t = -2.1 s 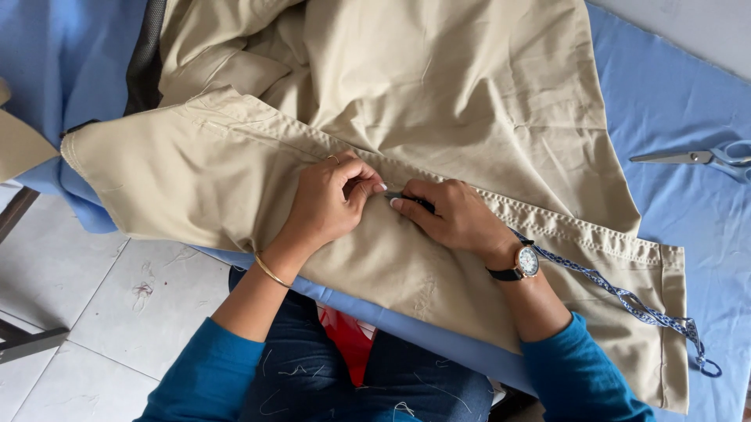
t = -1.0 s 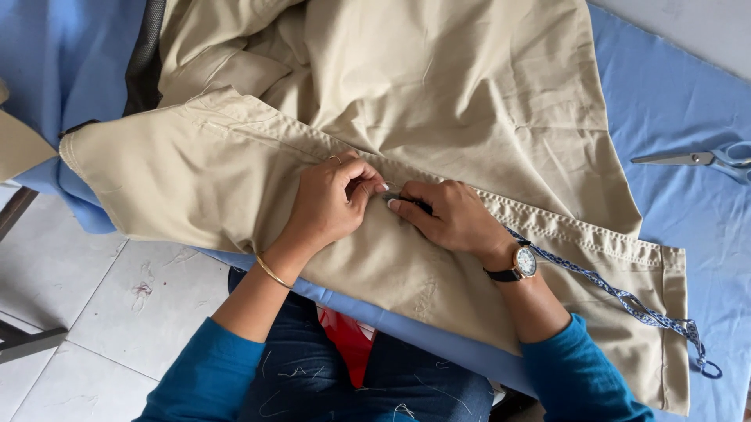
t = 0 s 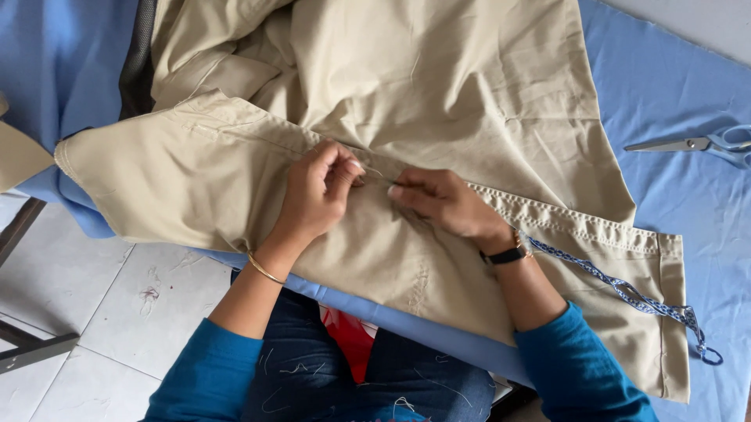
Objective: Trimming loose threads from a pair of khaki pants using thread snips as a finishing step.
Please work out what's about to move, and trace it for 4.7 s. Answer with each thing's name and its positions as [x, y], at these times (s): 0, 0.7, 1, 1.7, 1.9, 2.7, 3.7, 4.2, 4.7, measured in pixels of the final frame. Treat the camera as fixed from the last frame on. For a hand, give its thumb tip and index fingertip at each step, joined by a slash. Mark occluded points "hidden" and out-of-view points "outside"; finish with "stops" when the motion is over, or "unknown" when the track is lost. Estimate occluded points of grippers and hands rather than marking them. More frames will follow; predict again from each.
khaki pants: [392, 143] [396, 155] [401, 165] stops
black thread snips with blue lanyard: [413, 190] [471, 167] [484, 241] [519, 226] [511, 232] [470, 306] [462, 289] [444, 301] [445, 301]
left hand: [351, 159]/[353, 172] outside/[172, 414] [279, 343]/[273, 332] [419, 308]/[420, 311] [398, 303]/[402, 311] [420, 311]/[412, 311] [399, 298]/[398, 299] [411, 315]/[402, 301] [410, 314]/[401, 302]
right hand: [401, 188]/[407, 203] [471, 132]/[457, 159] [474, 234]/[476, 252] [510, 202]/[504, 222] [499, 209]/[502, 232] [449, 321]/[471, 317] [445, 308]/[449, 291] [433, 310]/[448, 301] [433, 311]/[450, 302]

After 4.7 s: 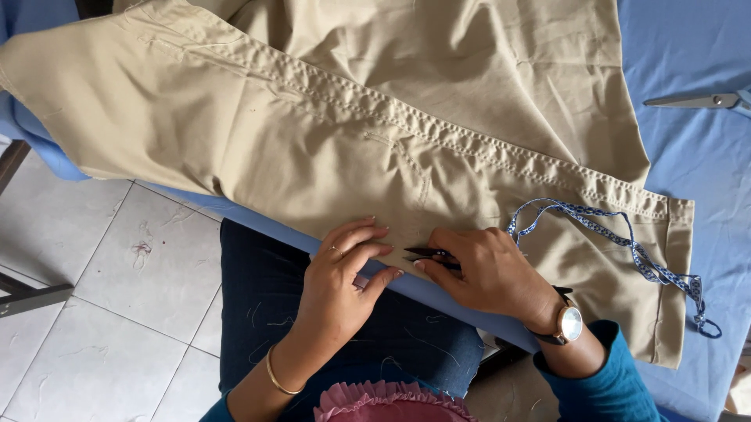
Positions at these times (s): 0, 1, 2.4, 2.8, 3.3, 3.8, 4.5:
khaki pants: [393, 108] [393, 108] [393, 108] [393, 108] [393, 108] [393, 108] [397, 92]
black thread snips with blue lanyard: [435, 256] [448, 252] [488, 204] [485, 213] [481, 216] [484, 234] [559, 175]
left hand: [397, 267]/[388, 253] [393, 252]/[392, 256] [282, 260]/[264, 243] [412, 262]/[406, 233] [415, 228]/[414, 232] [341, 347]/[347, 325] [387, 261]/[400, 221]
right hand: [422, 265]/[441, 257] [423, 267]/[441, 253] [479, 194]/[479, 202] [459, 222]/[467, 215] [455, 229]/[464, 213] [459, 249]/[462, 233] [529, 162]/[534, 158]

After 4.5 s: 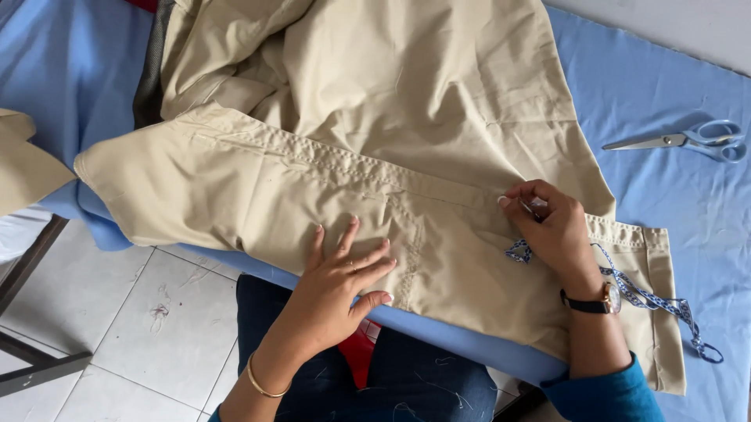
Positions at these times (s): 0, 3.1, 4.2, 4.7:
khaki pants: [387, 152] [384, 180] [378, 160] [380, 158]
black thread snips with blue lanyard: [532, 211] hidden [398, 212] [400, 210]
left hand: [387, 297]/[396, 260] [103, 282]/[122, 283] [315, 229]/[274, 171] [320, 203]/[316, 190]
right hand: [504, 201]/[508, 198] [748, 225]/outside [372, 221]/[389, 185] [374, 221]/[388, 185]

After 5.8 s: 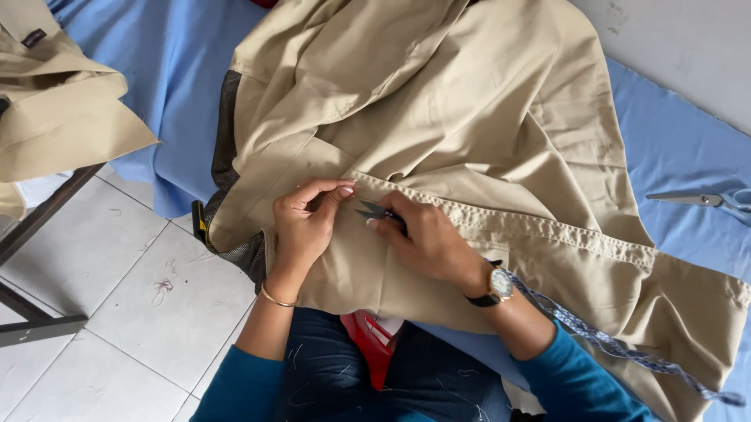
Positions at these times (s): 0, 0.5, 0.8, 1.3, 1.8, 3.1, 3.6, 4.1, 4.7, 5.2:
khaki pants: [434, 173] [436, 174] [440, 170] [451, 172] [448, 180] [434, 173] [438, 173] [440, 173] [444, 176] [450, 182]
black thread snips with blue lanyard: [386, 216] [370, 215] [369, 217] [456, 176] [432, 183] [364, 214] [360, 214] [361, 212] [405, 196] [424, 211]
left hand: [350, 182]/[353, 183] [357, 186]/[358, 187] [351, 186]/[354, 186] [267, 322]/[266, 315] [336, 236]/[330, 213] [331, 202]/[327, 210] [332, 203]/[328, 214] [329, 204]/[327, 216] [261, 321]/[264, 296] [345, 218]/[332, 217]
right hand: [378, 225]/[383, 210] [362, 223]/[372, 214] [365, 222]/[373, 218] [426, 171]/[425, 178] [404, 189]/[402, 184] [350, 221]/[365, 205] [352, 219]/[362, 212] [353, 215]/[364, 209] [382, 196]/[385, 200] [404, 222]/[406, 217]

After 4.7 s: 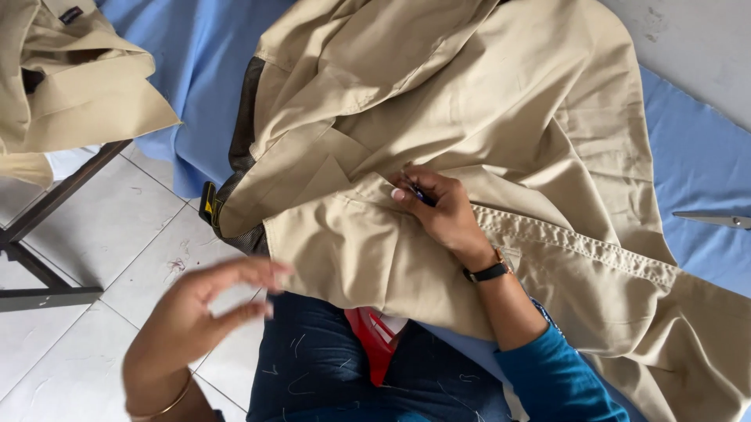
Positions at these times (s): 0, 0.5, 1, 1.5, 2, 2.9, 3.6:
khaki pants: [460, 176] [466, 183] [469, 187] [468, 184] [462, 187] [464, 191] [458, 193]
black thread snips with blue lanyard: [419, 193] [437, 210] [428, 218] [416, 207] [409, 209] [420, 198] [423, 205]
left hand: [266, 305]/[272, 282] [357, 211]/[344, 210] [257, 193]/[246, 187] [263, 190]/[251, 183] [278, 205]/[264, 188] [305, 254]/[300, 227] [283, 244]/[284, 250]
right hand: [396, 192]/[398, 196] [416, 219]/[418, 215] [391, 225]/[398, 221] [389, 207]/[396, 206] [382, 208]/[393, 212] [391, 192]/[406, 201] [396, 203]/[413, 190]

